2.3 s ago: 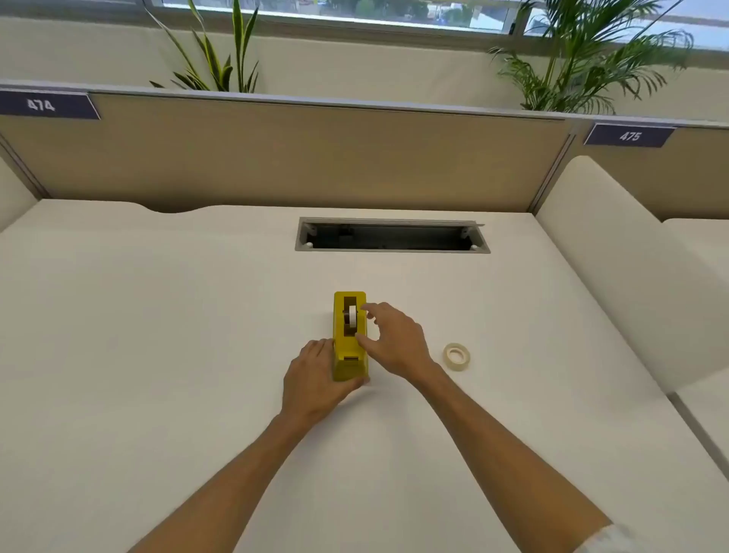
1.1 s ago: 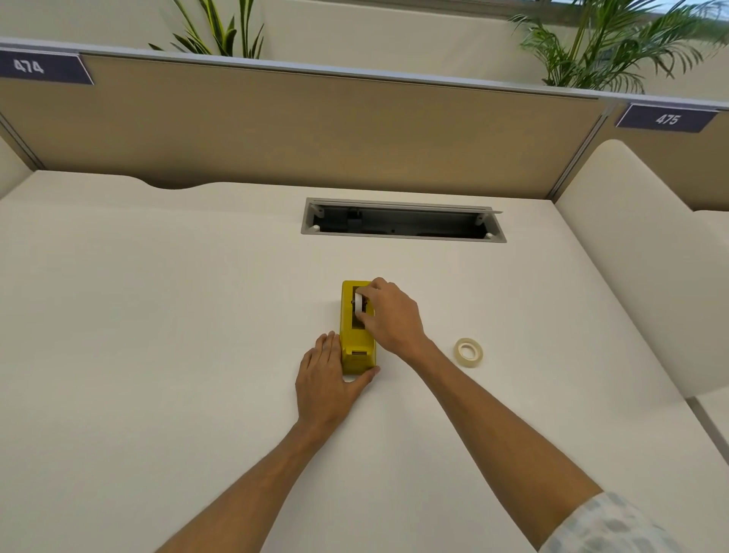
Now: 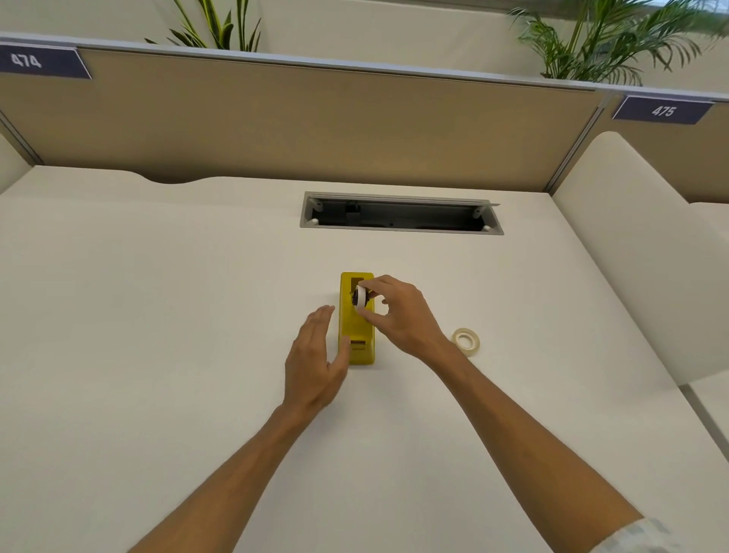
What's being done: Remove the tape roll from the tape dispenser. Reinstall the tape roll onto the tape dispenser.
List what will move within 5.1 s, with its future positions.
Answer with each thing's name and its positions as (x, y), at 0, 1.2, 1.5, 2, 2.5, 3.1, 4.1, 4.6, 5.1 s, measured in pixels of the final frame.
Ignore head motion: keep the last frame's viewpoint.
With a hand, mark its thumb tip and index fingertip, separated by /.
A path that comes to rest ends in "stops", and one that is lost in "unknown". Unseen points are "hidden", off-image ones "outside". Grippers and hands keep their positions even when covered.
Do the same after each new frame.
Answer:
thin white tape roll: (361, 298) (381, 316) (409, 323) (419, 339) stops
black tape spindle: (357, 298) (363, 312) (360, 313) (362, 315) (363, 316) (372, 321) (377, 329) stops
beige tape roll: (465, 341) (465, 341) (465, 341) (465, 341) (465, 341) (465, 341) (465, 341) (451, 321) (400, 325)
left hand: (346, 335)/(330, 305) (353, 320)/(355, 301) (349, 319)/(352, 296) (352, 322)/(358, 302) (352, 322)/(358, 302) (371, 329)/(374, 303) (370, 342)/(376, 319) (370, 340)/(375, 317) (374, 336)/(377, 311)
right hand: (359, 309)/(359, 285) (377, 333)/(385, 300) (401, 333)/(403, 309) (415, 347)/(428, 313) (406, 335)/(420, 308) (380, 324)/(376, 310) (458, 348)/(469, 328) (448, 323)/(455, 304) (406, 322)/(399, 310)

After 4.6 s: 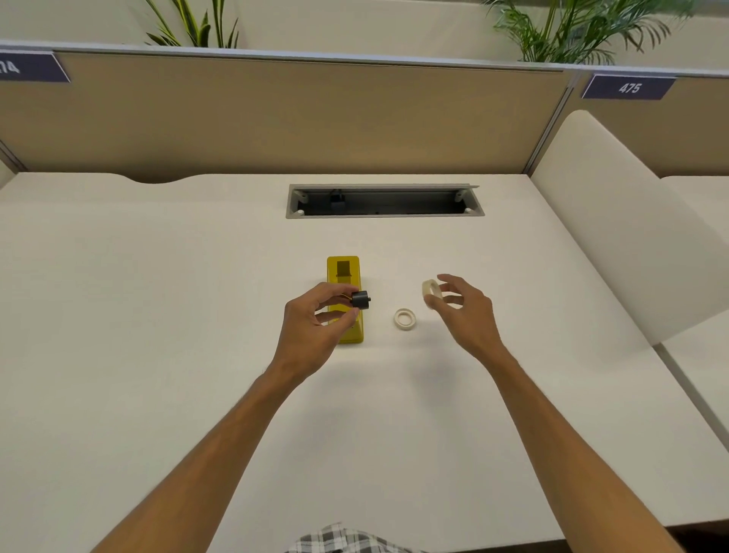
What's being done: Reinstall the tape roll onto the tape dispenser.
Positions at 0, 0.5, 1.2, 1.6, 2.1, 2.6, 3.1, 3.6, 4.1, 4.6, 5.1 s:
black tape spindle: (360, 299) (362, 297) (360, 295) (366, 292) (358, 294) (350, 291) (344, 274) (340, 273) (342, 272) (341, 275) (340, 278)
beige tape roll: (432, 293) (381, 296) (364, 297) (371, 295) (362, 294) (353, 289) (346, 272) (342, 270) (344, 268) (343, 270) (341, 274)
left hand: (354, 312)/(358, 290) (357, 308)/(359, 285) (358, 308)/(360, 285) (365, 307)/(364, 282) (370, 313)/(368, 278) (364, 308)/(353, 272) (350, 333)/(316, 293) (343, 342)/(323, 311) stops
right hand: (429, 295)/(436, 278) (387, 293)/(381, 283) (363, 296)/(368, 283) (362, 294)/(365, 286) (360, 295)/(363, 290) (350, 291)/(358, 290) (343, 272)/(354, 275) (338, 273)/(347, 278) (333, 270)/(352, 275) (341, 267)/(349, 272) (340, 275)/(352, 268)

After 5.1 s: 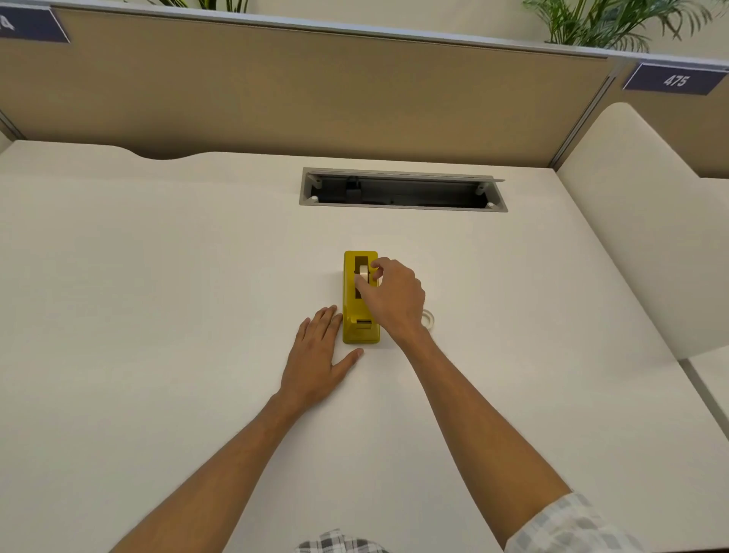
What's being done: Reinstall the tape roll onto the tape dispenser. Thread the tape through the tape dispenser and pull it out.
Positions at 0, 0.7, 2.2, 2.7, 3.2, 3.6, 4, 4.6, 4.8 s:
left hand: (360, 346)/(339, 312) (340, 315)/(334, 291) (370, 278)/(359, 255) (369, 281)/(363, 258) (370, 282)/(366, 261) stops

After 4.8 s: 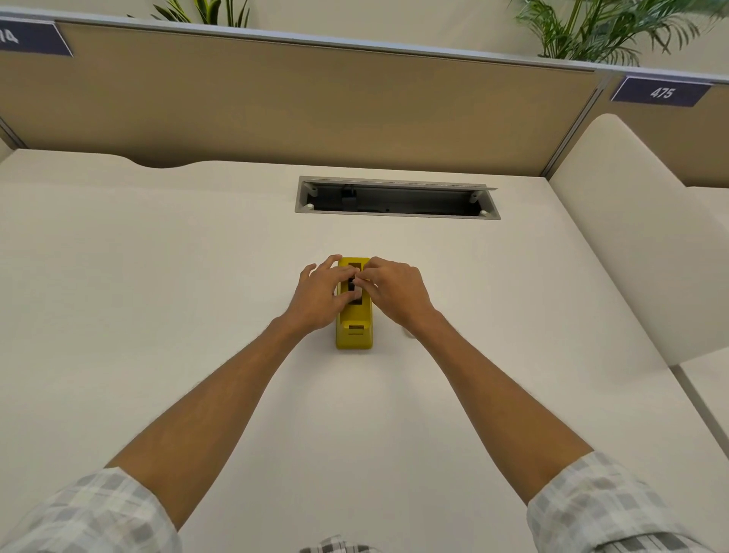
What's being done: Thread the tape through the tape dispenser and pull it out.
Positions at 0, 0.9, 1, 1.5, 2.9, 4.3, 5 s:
right hand: (357, 276)/(358, 277) (361, 276)/(358, 274) (361, 274)/(359, 273) (359, 271)/(358, 272) (359, 293)/(362, 284) (361, 286)/(365, 283) (366, 287)/(368, 289)

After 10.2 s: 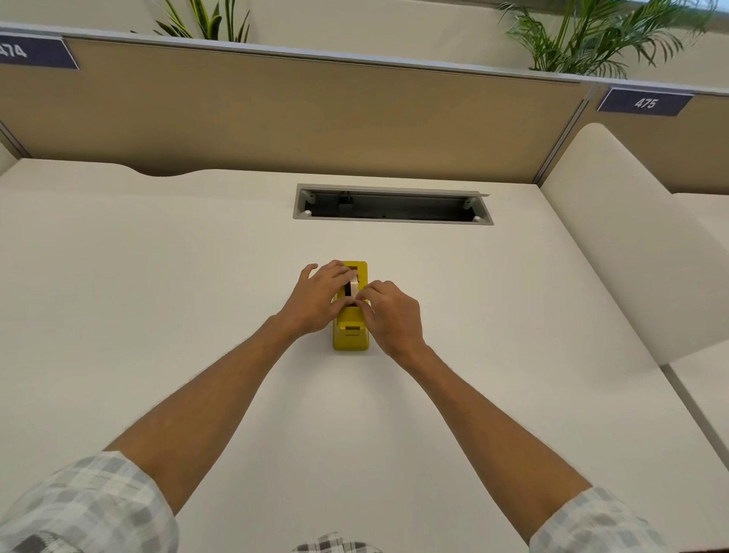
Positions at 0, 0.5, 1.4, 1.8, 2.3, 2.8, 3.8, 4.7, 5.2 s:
left hand: (354, 295)/(355, 270) (352, 295)/(354, 270) (343, 298)/(355, 268) (344, 299)/(354, 267) (349, 302)/(351, 267) (339, 299)/(345, 286) (354, 294)/(355, 306) (355, 298)/(357, 310) (339, 292)/(348, 299)
right hand: (358, 298)/(362, 299) (359, 305)/(362, 307) (365, 314)/(365, 317) (369, 324)/(365, 326) (370, 327)/(363, 330) (369, 326)/(364, 329) (362, 321)/(362, 317) (367, 322)/(364, 322) (367, 316)/(364, 317)

